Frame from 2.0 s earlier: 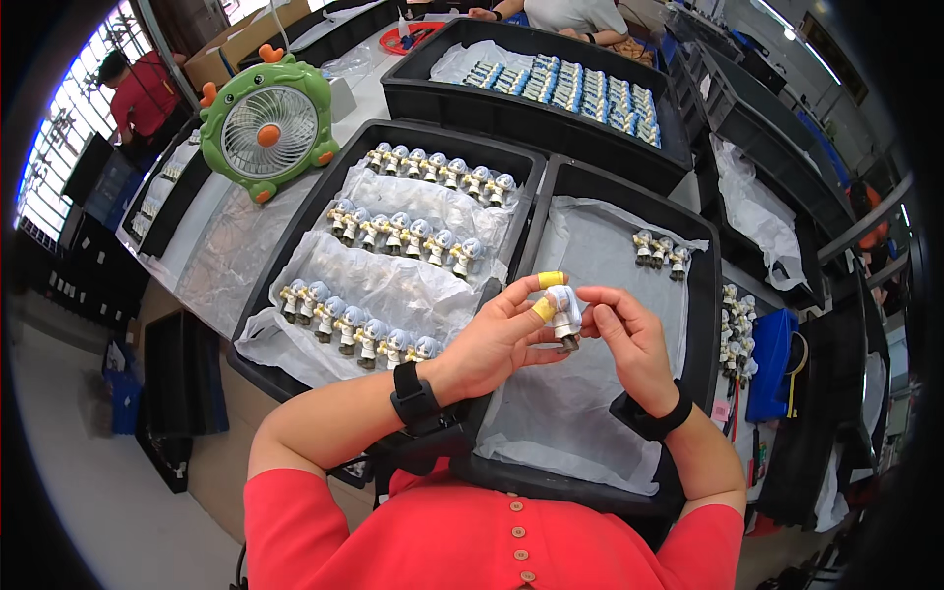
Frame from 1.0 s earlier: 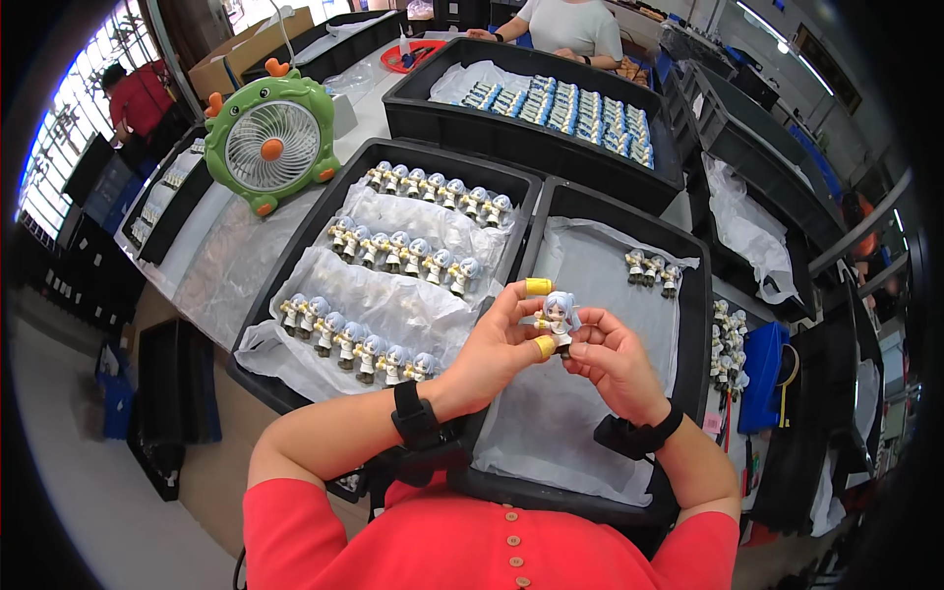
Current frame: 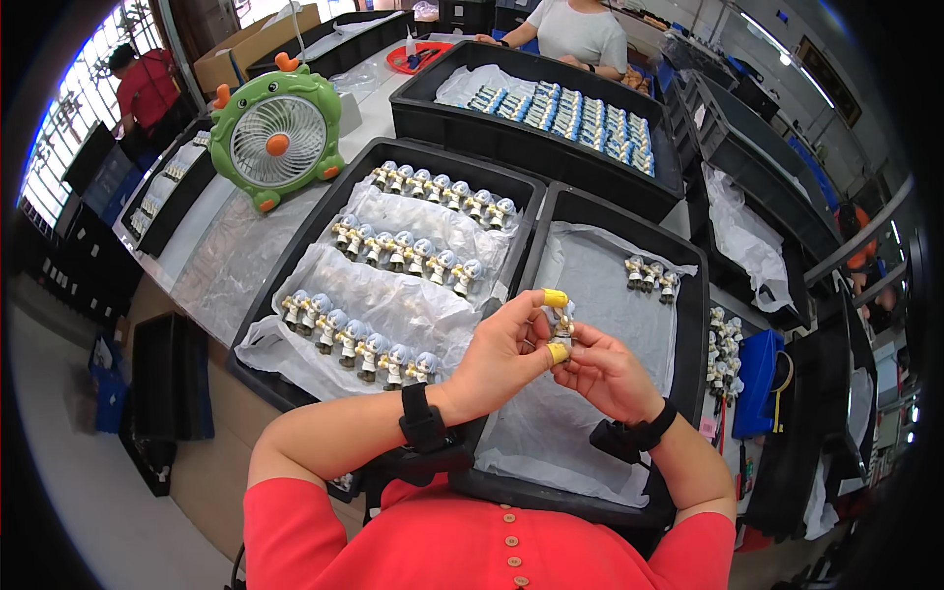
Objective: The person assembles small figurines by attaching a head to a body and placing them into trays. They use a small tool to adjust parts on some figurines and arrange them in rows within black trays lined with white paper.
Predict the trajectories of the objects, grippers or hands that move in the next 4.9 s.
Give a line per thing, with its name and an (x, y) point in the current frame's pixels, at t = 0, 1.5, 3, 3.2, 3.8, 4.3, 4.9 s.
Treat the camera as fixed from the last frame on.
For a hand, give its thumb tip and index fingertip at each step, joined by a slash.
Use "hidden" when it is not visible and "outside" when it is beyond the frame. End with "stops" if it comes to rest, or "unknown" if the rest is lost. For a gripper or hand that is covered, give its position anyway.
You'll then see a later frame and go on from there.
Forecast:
blue-haired figurine in white outfit: (561, 324) hidden (276, 352) stops
white paper tray liner: (316, 369) (316, 369) (356, 399) (359, 402) (338, 371) (335, 361) (338, 361)
left hand: (560, 352)/(560, 304) (277, 340)/(284, 324) (339, 397)/(339, 392) (353, 402)/(364, 381) (376, 416)/(374, 400) stops
right hand: (575, 348)/(553, 325) (549, 377)/(539, 366) unknown

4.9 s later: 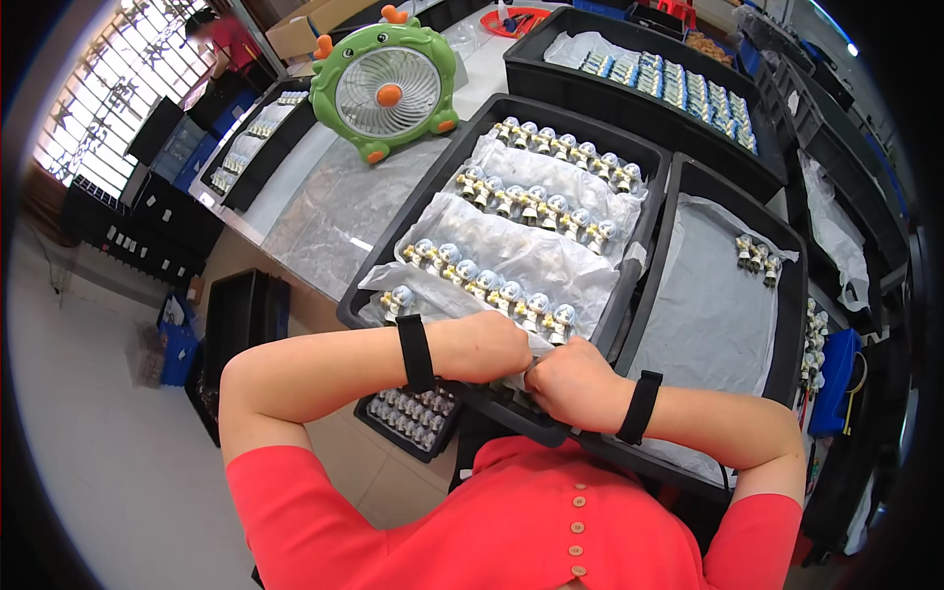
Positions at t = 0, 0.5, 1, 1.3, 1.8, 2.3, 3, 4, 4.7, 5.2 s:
blue-haired figurine in white outfit: (745, 251) (745, 251) (745, 251) (744, 250) (712, 272) (695, 300) (684, 299) (709, 276) (714, 267) (701, 278)
white paper tray liner: (466, 314) (479, 339) (481, 350) (460, 329) stops
left hand: (498, 366)/(496, 363) (452, 354)/(469, 346) (446, 366)/(455, 362) (623, 387)/(647, 369) (690, 318)/(692, 269) (688, 313)/(693, 266) (676, 312)/(685, 266) (678, 311)/(676, 257) (676, 312)/(679, 261) (682, 313)/(687, 266)
right hand: (546, 393)/(548, 396) (536, 407)/(544, 395) (642, 326)/(635, 313) (741, 251)/(748, 252) (713, 283)/(712, 286) (694, 311)/(687, 306) (686, 314)/(680, 309) (710, 289)/(702, 281) (716, 282)/(712, 273) (704, 291)/(698, 282)

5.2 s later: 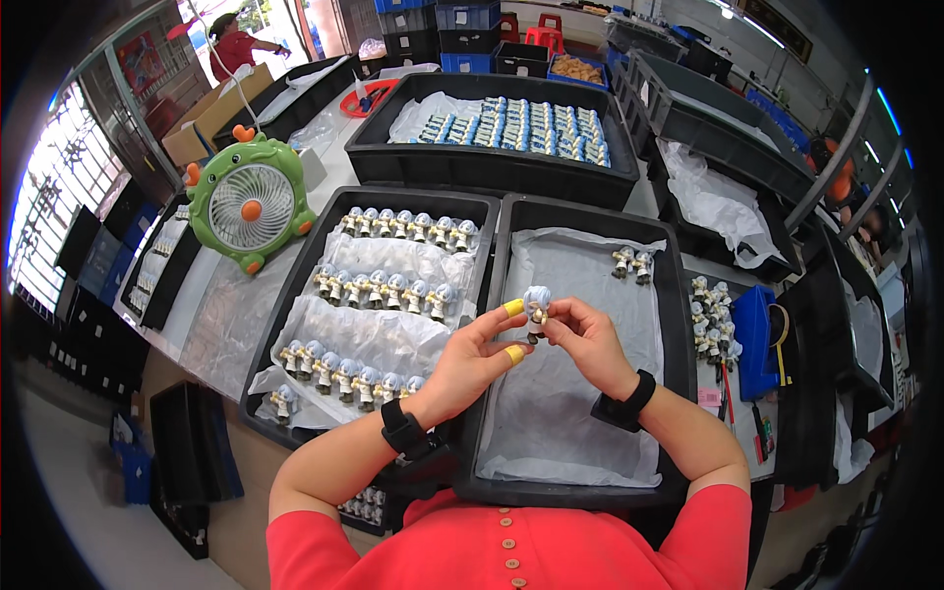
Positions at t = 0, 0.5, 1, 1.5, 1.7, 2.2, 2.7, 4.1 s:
blue-haired figurine in white outfit: (537, 313) (533, 316) (522, 324) (509, 328) (511, 333) (516, 336) (540, 344) (626, 437)
left hand: (522, 352)/(522, 305) (522, 352)/(523, 308) (510, 331)/(518, 308) (481, 310)/(517, 302) (479, 308)/(525, 304) (496, 312)/(533, 306) (536, 367)/(534, 312) (632, 446)/(635, 401)
right hand: (547, 322)/(541, 315) (545, 324)/(538, 319) (537, 343)/(541, 326) (530, 370)/(516, 355) (540, 362)/(539, 339) (536, 362)/(542, 311) (551, 342)/(539, 320) (694, 527)/(704, 509)

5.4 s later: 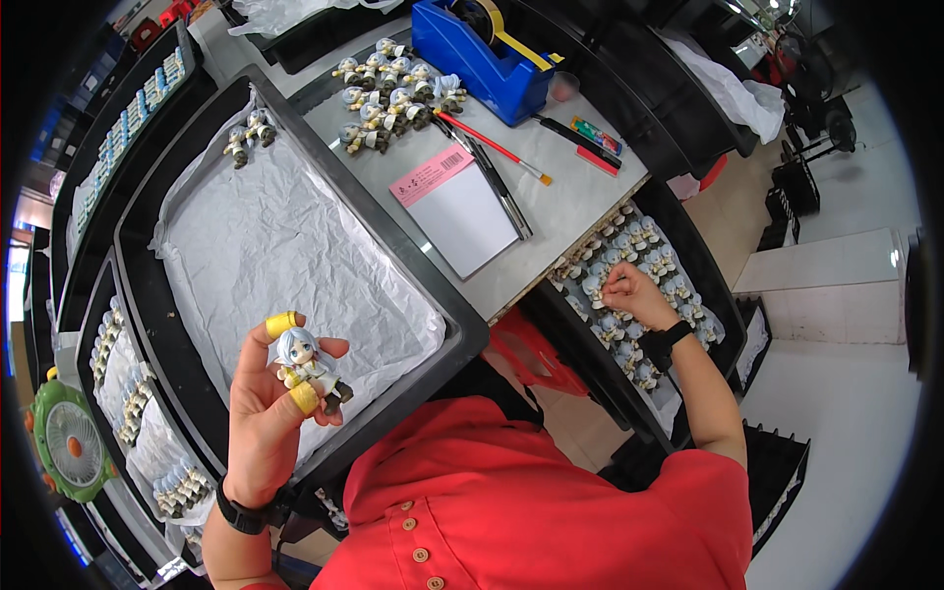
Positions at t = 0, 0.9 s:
blue-haired figurine in white outfit: (310, 369) (326, 356)
left hand: (314, 384)/(297, 315) (344, 383)/(314, 305)

